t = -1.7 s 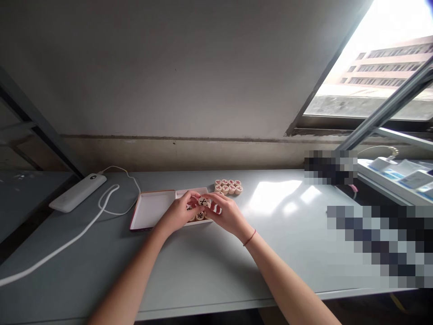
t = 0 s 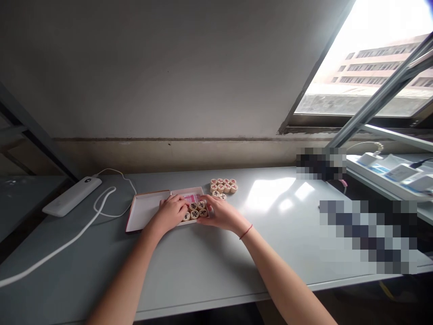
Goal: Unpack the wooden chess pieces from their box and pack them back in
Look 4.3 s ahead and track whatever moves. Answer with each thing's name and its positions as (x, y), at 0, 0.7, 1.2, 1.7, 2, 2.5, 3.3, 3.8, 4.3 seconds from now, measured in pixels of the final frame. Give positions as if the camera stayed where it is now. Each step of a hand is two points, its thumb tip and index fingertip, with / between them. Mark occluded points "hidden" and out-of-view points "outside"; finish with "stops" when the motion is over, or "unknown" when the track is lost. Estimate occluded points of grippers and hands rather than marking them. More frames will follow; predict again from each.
round wooden chess piece: hidden hidden (195, 200) (199, 202) (182, 191) (182, 194) (181, 199) hidden hidden
left hand: (184, 205)/(191, 208) (181, 206)/(186, 209) (194, 198)/(195, 197) (198, 200)/(200, 195) (181, 190)/(184, 187) (188, 202)/(191, 201) (178, 194)/(181, 195) (185, 197)/(186, 198) (188, 210)/(187, 211)
right hand: (200, 221)/(199, 202) (199, 219)/(201, 203) (201, 208)/(195, 194) (199, 208)/(198, 198) (207, 200)/(204, 195) (209, 203)/(198, 200) (205, 206)/(197, 204) (206, 206)/(198, 203) (209, 207)/(201, 206)

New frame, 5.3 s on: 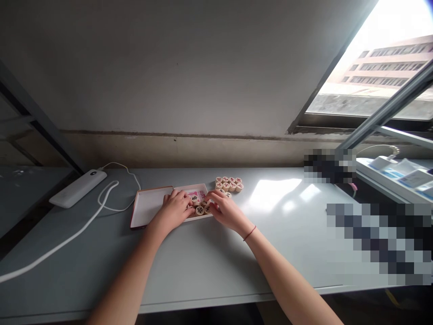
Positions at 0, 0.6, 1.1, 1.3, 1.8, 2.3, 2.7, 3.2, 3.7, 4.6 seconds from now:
round wooden chess piece: (204, 204) (206, 201) (204, 202) (206, 200) (222, 193) stops
round wooden chess piece: hidden hidden hidden hidden hidden hidden (186, 200) (203, 197) (213, 196) (228, 193)
left hand: (193, 209)/(192, 209) (199, 198)/(194, 197) (201, 196)/(203, 197) (202, 198)/(203, 187) (193, 194)/(196, 192) (183, 193)/(188, 194) (191, 201)/(190, 199) (204, 198)/(199, 196) (195, 190)/(197, 188) (185, 196)/(188, 197)
right hand: (213, 205)/(204, 203) (204, 207)/(199, 195) (203, 208)/(200, 198) (206, 204)/(202, 195) (232, 196)/(229, 194) (231, 194)/(232, 193) (229, 188)/(227, 190) (206, 202)/(202, 196) (214, 200)/(210, 193) (236, 193)/(239, 194)

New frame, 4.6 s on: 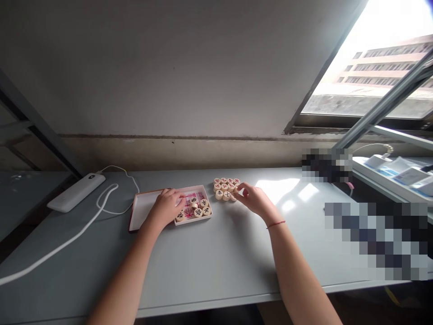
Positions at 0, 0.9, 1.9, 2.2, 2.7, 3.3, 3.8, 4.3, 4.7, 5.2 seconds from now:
round wooden chess piece: hidden (193, 194) (203, 199) (205, 199) (234, 196) stops
round wooden chess piece: hidden hidden hidden hidden hidden hidden hidden (193, 199) (191, 196) (203, 200)
left hand: (183, 198)/(187, 199) (194, 197)/(197, 181) (200, 199)/(203, 186) (200, 197)/(204, 186) (191, 196)/(201, 194) (188, 198)/(198, 197) (193, 203)/(195, 203) (191, 203)/(195, 195) (194, 199)/(195, 193) (208, 204)/(206, 196)
right hand: (234, 194)/(237, 195) (212, 200)/(211, 199) (206, 205)/(200, 196) (207, 203)/(203, 195) (237, 199)/(236, 197) (238, 198)/(236, 193) (209, 212)/(204, 200) (211, 208)/(207, 198) (210, 207)/(206, 199) (203, 206)/(202, 199)

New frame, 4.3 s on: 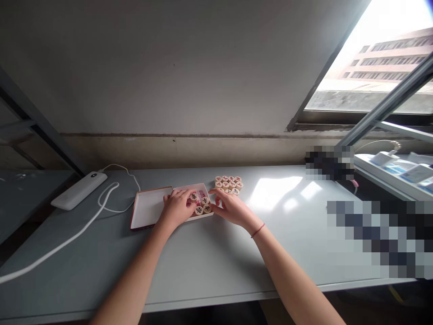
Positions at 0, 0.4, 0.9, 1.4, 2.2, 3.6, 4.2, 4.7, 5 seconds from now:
round wooden chess piece: (194, 197) (192, 194) (203, 197) (223, 183) (241, 193) stops
round wooden chess piece: hidden hidden hidden (198, 193) (200, 196) (234, 190) stops
left hand: (192, 200)/(196, 193) (195, 197)/(195, 191) (208, 201)/(207, 194) (201, 198)/(203, 190) (203, 201)/(202, 193) (187, 189)/(190, 192) (182, 209)/(187, 209) (202, 201)/(203, 205) (201, 202)/(206, 198)
right hand: (212, 205)/(208, 196) (210, 204)/(206, 196) (204, 204)/(203, 196) (224, 189)/(222, 179) (238, 190)/(240, 193) (244, 196)/(242, 193) (244, 184)/(245, 177) (201, 215)/(202, 196) (202, 215)/(203, 197)

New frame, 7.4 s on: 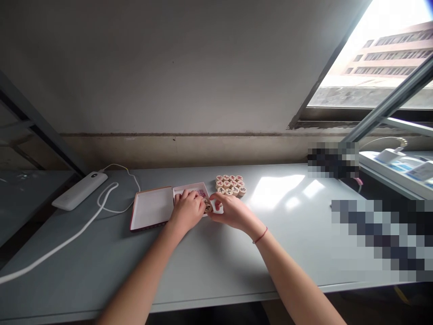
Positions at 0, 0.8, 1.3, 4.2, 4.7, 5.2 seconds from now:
round wooden chess piece: (208, 204) (210, 197) (210, 191) (222, 197) stops
right hand: (211, 213)/(210, 206) (217, 200)/(214, 204) (219, 196)/(210, 188) (223, 203)/(223, 201) (224, 204)/(223, 200) (201, 215)/(201, 206)

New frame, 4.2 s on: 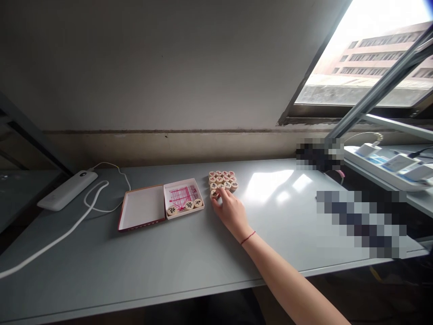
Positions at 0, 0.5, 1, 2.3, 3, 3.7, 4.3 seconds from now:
round wooden chess piece: (198, 202) (198, 202) (198, 202) (196, 202) (220, 199) stops
round wooden chess piece: (172, 210) (172, 210) hidden (182, 200) (195, 205) (199, 202) (199, 204)
right hand: (216, 198)/(216, 196) (216, 198)/(216, 195) (194, 210)/(194, 201) (201, 208)/(195, 201) (216, 198)/(220, 202) (227, 200)/(233, 209) (222, 205)/(233, 208)

